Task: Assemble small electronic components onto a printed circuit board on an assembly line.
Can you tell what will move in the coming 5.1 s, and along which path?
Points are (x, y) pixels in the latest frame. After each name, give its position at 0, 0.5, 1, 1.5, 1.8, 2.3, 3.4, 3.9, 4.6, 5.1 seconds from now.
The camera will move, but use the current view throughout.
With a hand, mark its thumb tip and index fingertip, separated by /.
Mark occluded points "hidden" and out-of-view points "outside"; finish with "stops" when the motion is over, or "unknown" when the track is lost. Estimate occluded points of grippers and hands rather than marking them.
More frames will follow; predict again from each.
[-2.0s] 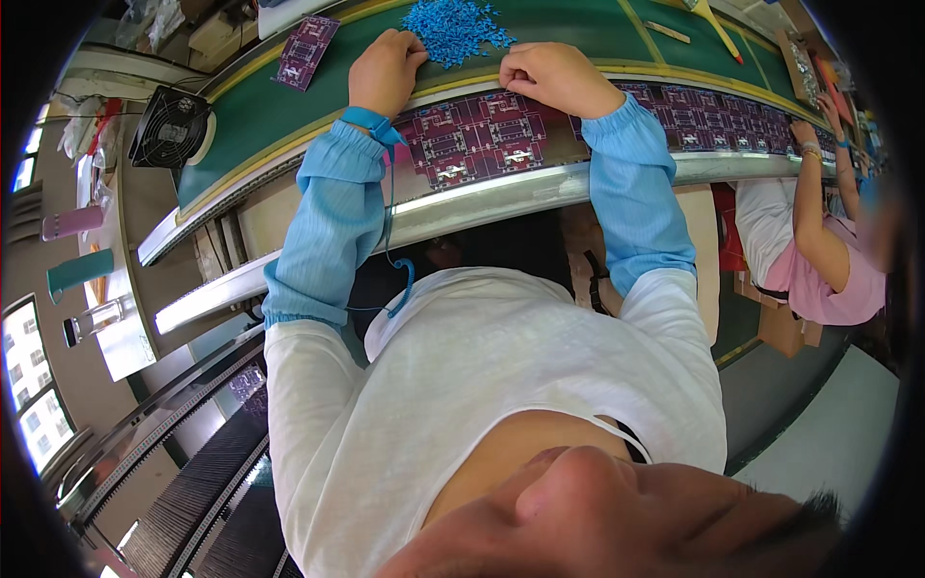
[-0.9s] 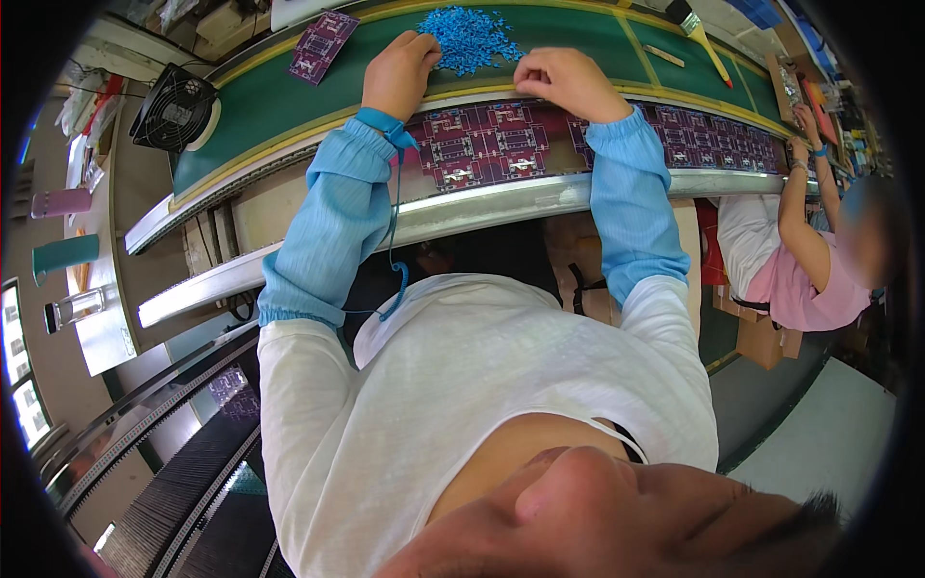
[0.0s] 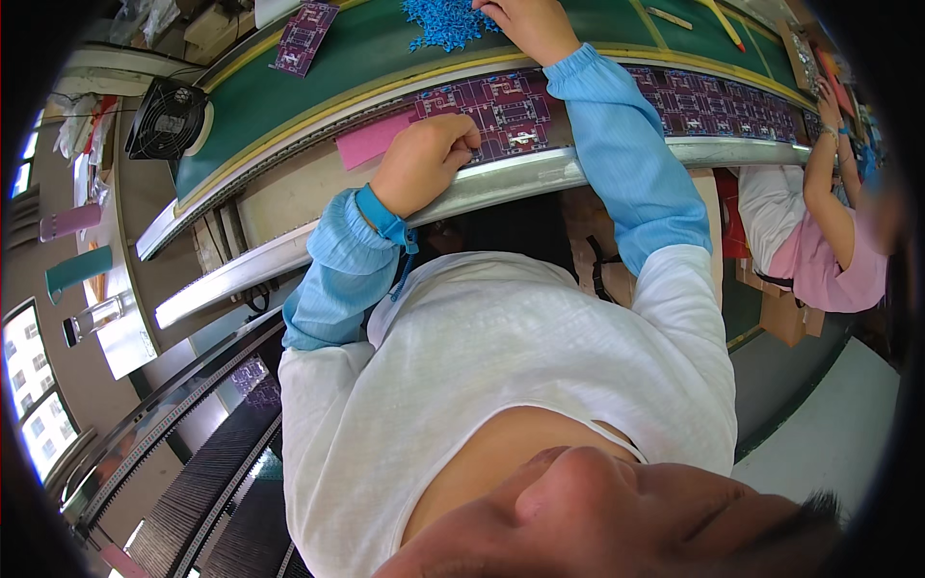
purple circuit board panel: (484, 117) (484, 117) (484, 117) (484, 117) (484, 117) (484, 117) (484, 117) (484, 117) (496, 110) (631, 95)
left hand: (464, 155)/(471, 143) (463, 155)/(471, 142) (433, 40)/(427, 27) (437, 29)/(432, 24) (428, 25)/(421, 26) (422, 44)/(427, 37) (448, 160)/(450, 147) (446, 161)/(450, 148) (405, 121)/(406, 116) (409, 132)/(408, 126)
right hand: (483, 9)/(483, 7) (484, 11)/(483, 12) (479, 16)/(477, 15) (500, 79)/(494, 68) (520, 141)/(516, 133) (516, 146)/(512, 140) (536, 141)/(526, 133) (531, 146)/(522, 140) (435, 194)/(434, 172) (572, 137)/(575, 132)

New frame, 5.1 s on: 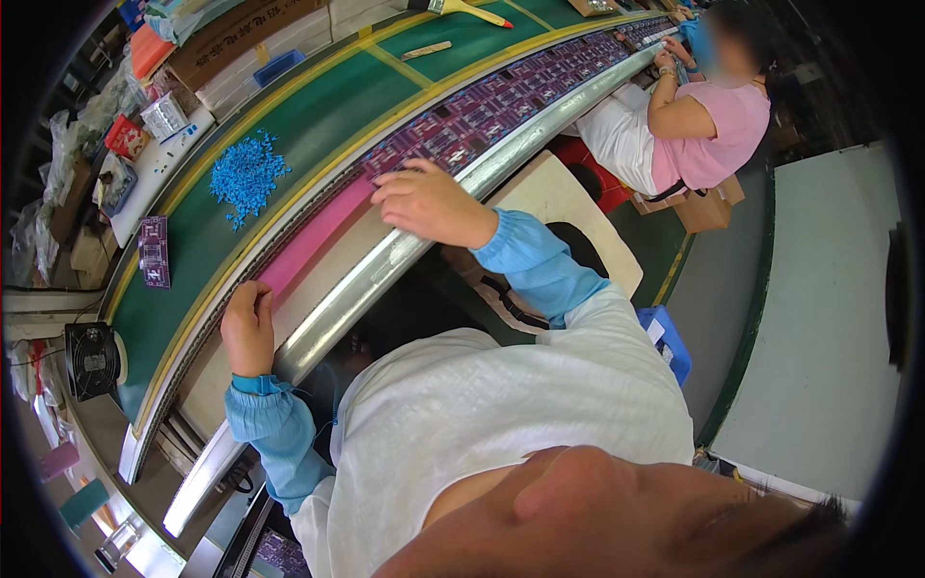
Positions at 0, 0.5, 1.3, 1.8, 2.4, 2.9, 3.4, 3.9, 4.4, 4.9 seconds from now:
purple circuit board panel: (412, 156) (458, 126) stops
purple circuit board panel: hidden hidden (282, 557) (276, 524) (282, 543) (278, 538) (282, 540) (294, 510) (253, 397) (270, 284)
left hand: (266, 295)/(263, 290) (260, 298)/(256, 288) (283, 534)/(280, 536) (265, 545)/(269, 552) (282, 521)/(268, 539) (298, 519)/(266, 536) (299, 524)/(265, 537) (321, 509)/(272, 516) (285, 417)/(240, 354) (214, 318)/(231, 304)
right hand: (389, 223)/(390, 216) (418, 172)/(417, 164) (286, 310)/(271, 312) (288, 300)/(283, 295) (287, 300)/(284, 296) unknown

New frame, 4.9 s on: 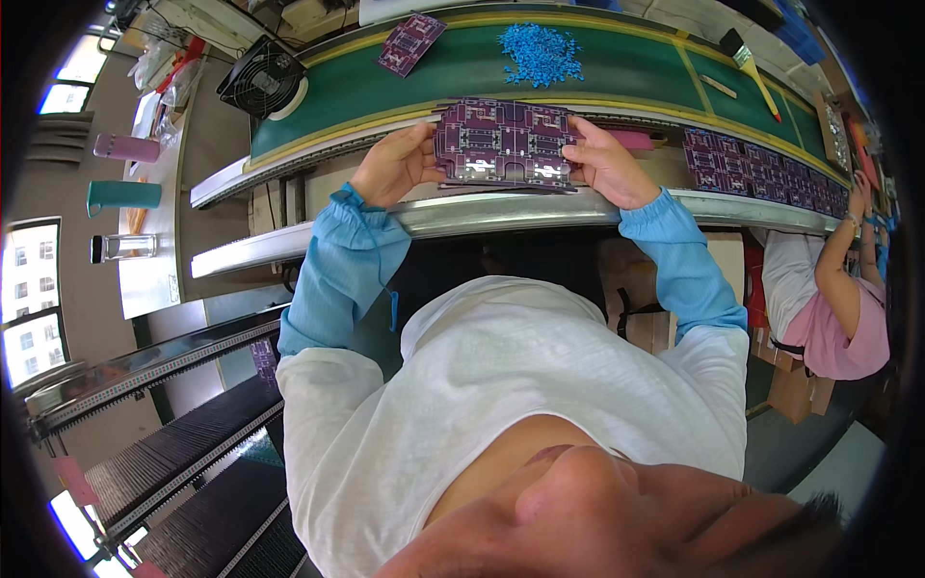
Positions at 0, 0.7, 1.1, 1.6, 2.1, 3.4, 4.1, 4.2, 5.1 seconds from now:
purple circuit board panel: (506, 147) (389, 167) (365, 174) (282, 197) stops
purple circuit board panel: (506, 146) (476, 149) (476, 149) (456, 152) (481, 150) (362, 169) stops
purple circuit board panel: (506, 144) (541, 171) (511, 171) (519, 175) (491, 158) stops
purple circuit board panel: (506, 143) (546, 177) (514, 177) (524, 188) (631, 173) (577, 153) stops
left hand: (432, 128)/(451, 132) (340, 164)/(345, 161) (326, 177)/(319, 171) (460, 214)/(463, 174) (538, 236)/(555, 191) (519, 80)/(506, 63) (512, 74)/(509, 72) (511, 73)/(509, 72) (504, 72)/(504, 68)
right hand: (561, 146)/(550, 120) (576, 143)/(565, 127) (548, 139)/(533, 125) (559, 153)/(544, 133) (659, 142)/(645, 124) (628, 152)/(622, 134) (558, 58)/(543, 45) (561, 60)/(548, 46) (546, 53)/(544, 50)

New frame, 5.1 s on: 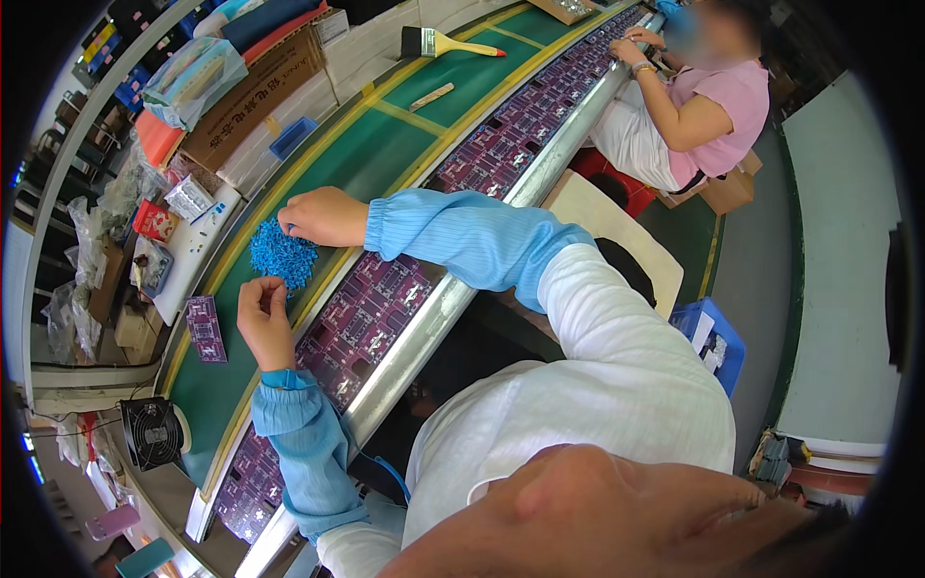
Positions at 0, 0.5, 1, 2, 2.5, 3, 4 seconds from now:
left hand: (279, 288)/(276, 286) (283, 286)/(286, 283) (288, 289)/(289, 285) (290, 293)/(290, 289) (325, 290)/(318, 278) (333, 289)/(327, 278) (333, 289)/(328, 280)
right hand: (292, 236)/(289, 234) (294, 234)/(293, 232) (300, 233)/(295, 235) (294, 233)/(289, 233) (343, 252)/(338, 248) (360, 258)/(355, 256) (360, 259)/(357, 259)

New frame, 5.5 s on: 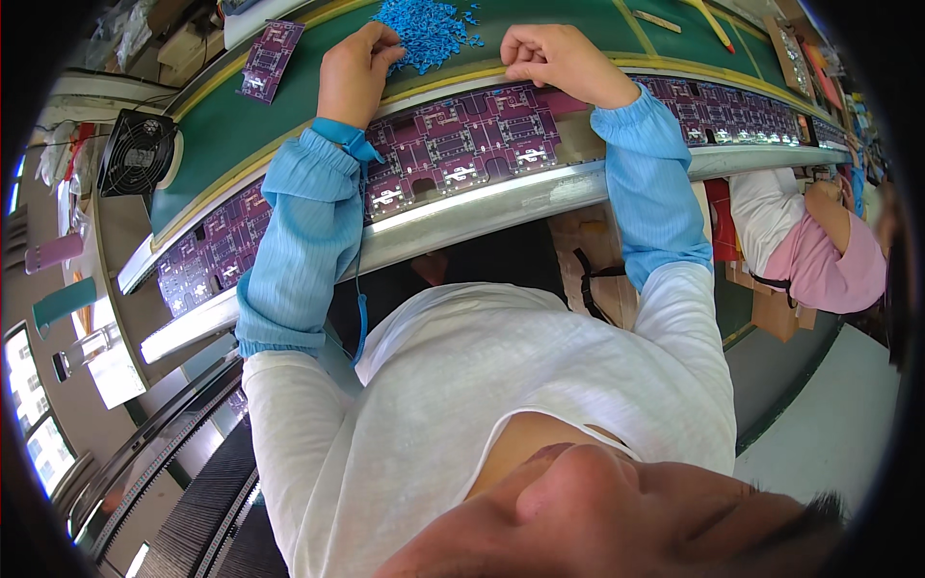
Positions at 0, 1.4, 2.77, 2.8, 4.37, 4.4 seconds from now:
left hand: (399, 48)/(393, 41) (426, 95)/(430, 84) (411, 64)/(403, 51) (411, 63)/(404, 52) (479, 162)/(485, 154) (480, 165)/(486, 157)
right hand: (509, 68)/(503, 63) (521, 73)/(511, 69) (517, 135)/(513, 126) (518, 139)/(513, 130) (458, 19)/(456, 16) (459, 18)/(457, 16)

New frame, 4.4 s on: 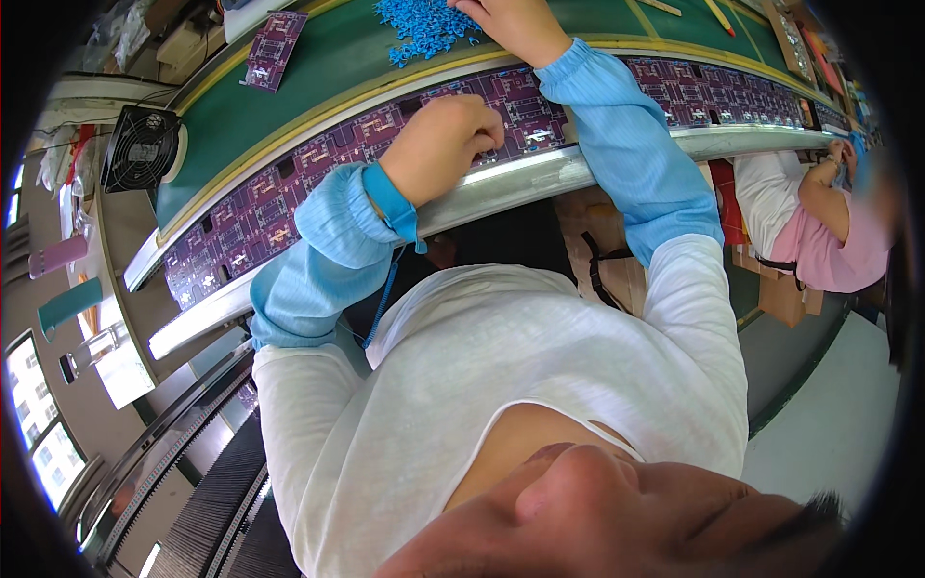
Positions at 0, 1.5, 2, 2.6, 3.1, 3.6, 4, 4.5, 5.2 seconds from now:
left hand: (486, 144)/(492, 137) (485, 147)/(496, 140) (465, 103)/(475, 90) (461, 90)/(467, 78) (447, 151)/(450, 135) (456, 162)/(454, 147) (459, 162)/(462, 148) (381, 176)/(330, 144) (389, 165)/(345, 133)
right hand: (459, 4)/(457, 1) (554, 96)/(554, 85) (552, 139)/(549, 131) (544, 105)/(537, 98) (462, 12)/(465, 5) outside (470, 3)/(469, 0) (480, 4)/(482, 1) outside

